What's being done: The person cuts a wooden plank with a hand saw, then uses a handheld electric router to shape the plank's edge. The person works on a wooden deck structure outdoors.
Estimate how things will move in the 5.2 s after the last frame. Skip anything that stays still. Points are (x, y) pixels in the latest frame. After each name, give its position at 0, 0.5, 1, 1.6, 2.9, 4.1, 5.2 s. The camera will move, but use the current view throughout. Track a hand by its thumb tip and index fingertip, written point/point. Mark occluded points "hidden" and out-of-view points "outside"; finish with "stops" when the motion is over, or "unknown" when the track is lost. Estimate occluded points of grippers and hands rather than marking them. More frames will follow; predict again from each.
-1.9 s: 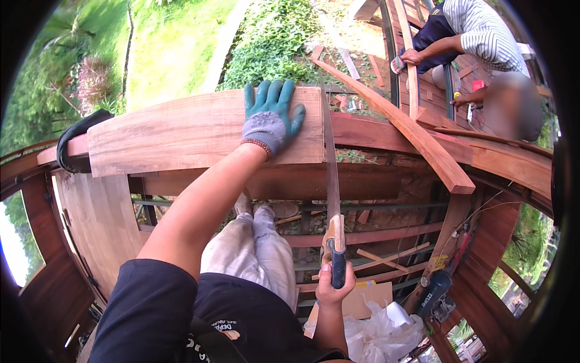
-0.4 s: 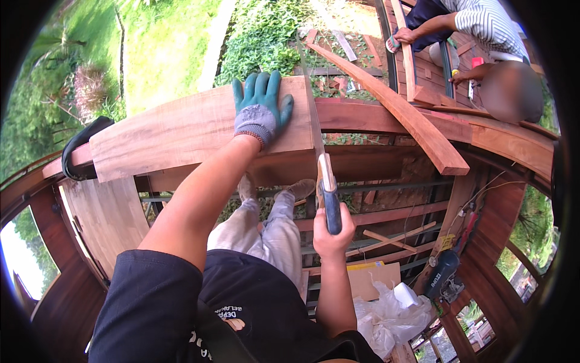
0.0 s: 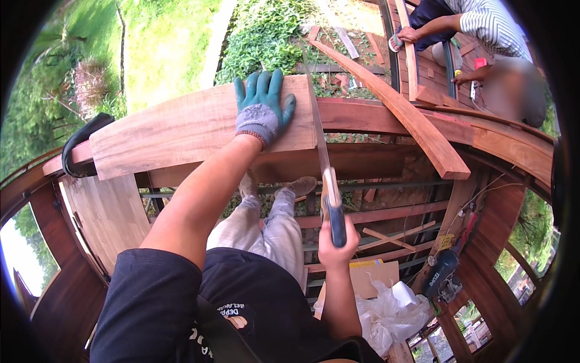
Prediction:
hand saw: (324, 163) (322, 150) (324, 140) (317, 110) (322, 158) (319, 123) (331, 194)
wide wooden plank: (203, 126) (203, 126) (201, 127) (201, 124) (203, 123) (200, 115) (200, 111)
left hand: (290, 97)/(277, 71) (290, 98)/(277, 72) (291, 99)/(278, 72) (290, 100)/(278, 72) (290, 98)/(276, 71) (289, 79)/(272, 54) (295, 90)/(278, 64)
right hand: (325, 223)/(331, 228) (324, 210)/(329, 212) (328, 200)/(332, 201) (317, 169)/(323, 174) (321, 214)/(327, 214) (318, 174)/(324, 179) (333, 259)/(339, 258)

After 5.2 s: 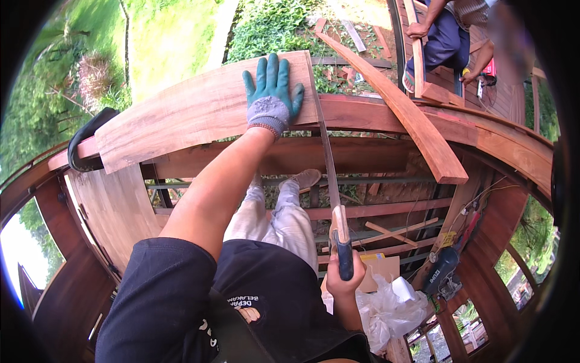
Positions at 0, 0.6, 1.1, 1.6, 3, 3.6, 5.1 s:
hand saw: (333, 191) (327, 138) (324, 123) (322, 113) (333, 176) (321, 131) (320, 107)
wide wooden plank: (205, 107) (206, 106) (206, 107) (206, 107) (205, 108) (206, 107) (185, 117)
left hand: (299, 86)/(283, 60) (301, 88)/(287, 61) (301, 89)/(287, 61) (299, 89)/(285, 62) (301, 86)/(287, 60) (298, 87)/(286, 61) (276, 73)/(251, 56)
right hand: (332, 254)/(338, 253) (331, 193)/(338, 197) (327, 177)/(333, 181) (327, 169)/(332, 172) (335, 222)/(340, 225) (319, 187)/(324, 188) (336, 160)/(340, 162)

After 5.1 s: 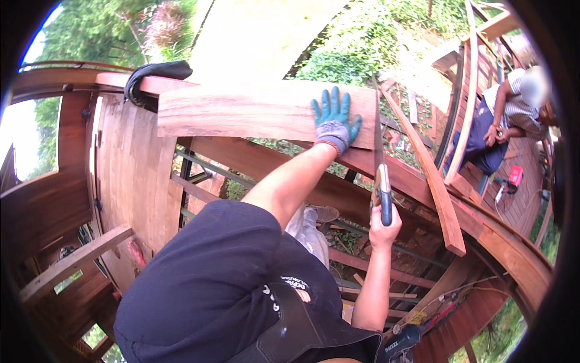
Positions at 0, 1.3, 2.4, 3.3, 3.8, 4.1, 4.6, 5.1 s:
hand saw: (381, 162) (379, 139) (372, 170) (371, 154) (373, 142) (366, 197) (366, 188) (366, 164)
wide wooden plank: (267, 113) (282, 108) (298, 107) (286, 108) stops
left hand: (358, 118)/(345, 93) (358, 127)/(353, 101) (358, 126)/(355, 99) (349, 127)/(347, 101) stops
right hand: (375, 207)/(377, 210) (374, 188)/(378, 194) (363, 219)/(368, 222) (359, 204)/(367, 207) (358, 187)/(366, 191) (354, 263)/(363, 261) (354, 248)/(363, 252) (350, 220)/(357, 222)

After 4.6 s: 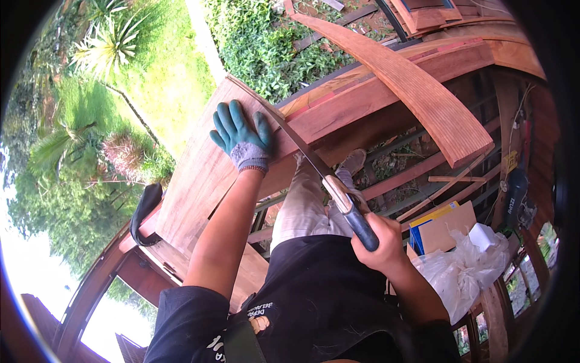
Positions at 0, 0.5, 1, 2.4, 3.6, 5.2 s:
hand saw: (317, 165) (297, 142) (276, 125) (289, 130) (279, 81) (318, 101)
wide wooden plank: (205, 173) (206, 171) (207, 172) (206, 175) (207, 175) (241, 215)
right hand: (354, 231)/(366, 228) (334, 204)/(342, 199) (319, 187)/(330, 183) (326, 196)/(339, 191) (272, 94)/(278, 86) (336, 160)/(336, 155)

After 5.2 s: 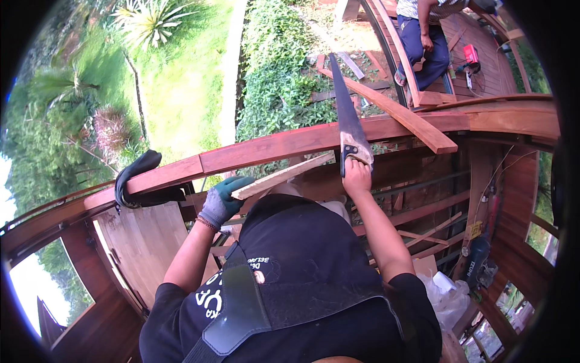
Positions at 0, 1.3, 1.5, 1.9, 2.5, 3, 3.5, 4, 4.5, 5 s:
hand saw: (349, 123) (492, 148) (489, 152) (460, 147) (440, 117) (439, 116) (439, 115) (443, 125) stops
wide wooden plank: (272, 180) (231, 130) (236, 124) (259, 129) (247, 132) (258, 130) (286, 99) (318, 66) (352, 35) (430, 85)
left hand: (250, 193)/(251, 182) (212, 117)/(209, 118) (216, 99)/(215, 109) (252, 90)/(254, 106) (238, 98)/(236, 115) (251, 100)/(247, 113) unknown
right hand: (347, 170)/(349, 164) (439, 187)/(449, 181) (464, 189)/(468, 192) (429, 174)/(440, 172) (411, 133)/(412, 131) (402, 132)/(405, 125) (398, 124)/(404, 117) (388, 182)/(386, 185) (283, 254)/(282, 253) (254, 230)/(248, 227)

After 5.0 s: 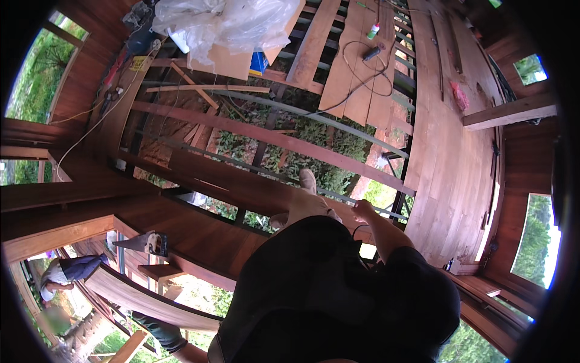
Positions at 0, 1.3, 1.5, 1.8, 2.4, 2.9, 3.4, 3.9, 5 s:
wide wooden plank: (154, 304) (302, 85) (301, 63) (302, 46) (342, 3) outside outside outside outside
left hand: (135, 312)/(134, 298) (269, 81)/(260, 98) (275, 61)/(265, 72) (291, 47)/(279, 52) (328, 10)/(318, 7) outside outside outside outside
right hand: (350, 209)/(353, 214) (353, 58)/(346, 52) (349, 42)/(345, 41) (350, 26)/(348, 26) outside outside outside outside outside

